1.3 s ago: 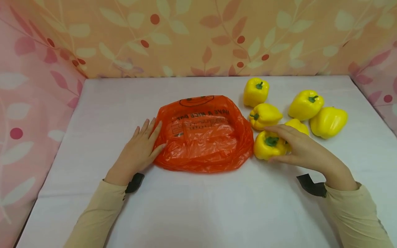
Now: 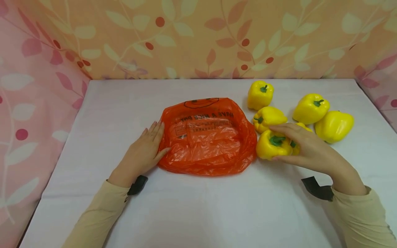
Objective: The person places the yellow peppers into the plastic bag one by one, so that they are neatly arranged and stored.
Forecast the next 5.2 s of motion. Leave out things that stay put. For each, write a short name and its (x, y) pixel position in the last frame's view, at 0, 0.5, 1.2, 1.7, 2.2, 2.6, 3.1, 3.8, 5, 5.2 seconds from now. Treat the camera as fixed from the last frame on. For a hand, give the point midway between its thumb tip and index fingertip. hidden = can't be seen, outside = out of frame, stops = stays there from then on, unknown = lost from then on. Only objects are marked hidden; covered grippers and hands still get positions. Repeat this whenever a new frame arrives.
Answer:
yellow bell pepper: (273, 145) (269, 139) (249, 132) (228, 128) (215, 126) (202, 125) (190, 123) (178, 122) stops
right hand: (272, 146) (269, 141) (248, 132) (225, 128) (211, 126) (197, 124) (184, 122) (171, 121) (175, 119) (176, 119)

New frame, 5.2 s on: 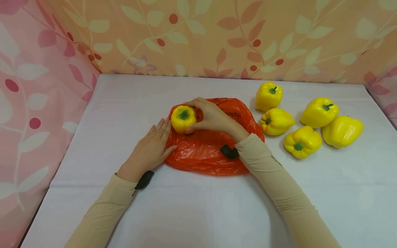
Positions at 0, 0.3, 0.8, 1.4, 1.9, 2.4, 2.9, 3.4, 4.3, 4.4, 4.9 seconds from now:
right hand: (185, 117) (188, 116) (206, 113) (225, 110) (249, 112) (267, 115) (275, 114) stops

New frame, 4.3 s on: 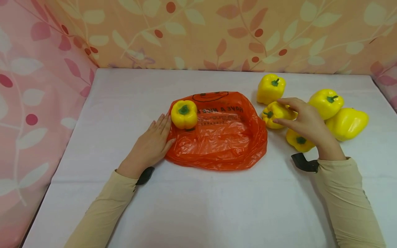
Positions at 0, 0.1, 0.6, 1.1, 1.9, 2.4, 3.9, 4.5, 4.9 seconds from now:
yellow bell pepper: (278, 115) (278, 115) (277, 114) (277, 113) (278, 113) (276, 110) (263, 106) (256, 109) (248, 115)
right hand: (275, 110) (275, 110) (277, 108) (277, 110) (280, 109) (283, 106) (275, 104) (268, 109) (260, 113)

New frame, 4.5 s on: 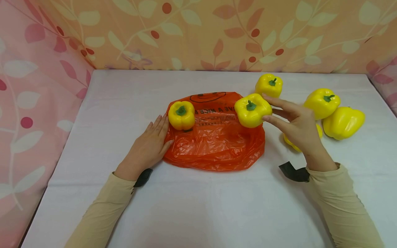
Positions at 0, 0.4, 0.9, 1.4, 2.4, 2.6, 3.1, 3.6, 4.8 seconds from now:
yellow bell pepper: (252, 110) (245, 116) (228, 124) (208, 131) (183, 144) (183, 142) (186, 140) stops
right hand: (265, 109) (257, 113) (239, 121) (217, 127) (188, 136) (190, 134) (191, 135) (190, 139) (191, 135)

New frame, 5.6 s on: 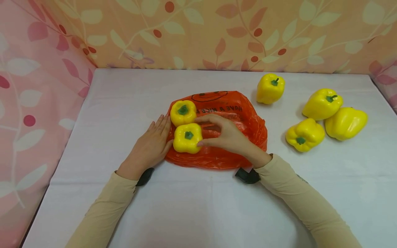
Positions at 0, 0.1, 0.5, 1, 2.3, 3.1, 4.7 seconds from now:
right hand: (195, 133) (195, 133) (207, 127) (234, 124) (299, 121) (321, 127) (315, 128)

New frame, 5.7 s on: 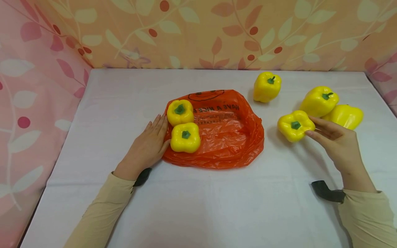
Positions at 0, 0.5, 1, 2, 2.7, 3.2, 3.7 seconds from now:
yellow bell pepper: (296, 126) (293, 126) (291, 126) (278, 122) (261, 117) (240, 113) (221, 104)
right hand: (309, 124) (307, 125) (305, 125) (293, 121) (274, 115) (252, 109) (232, 100)

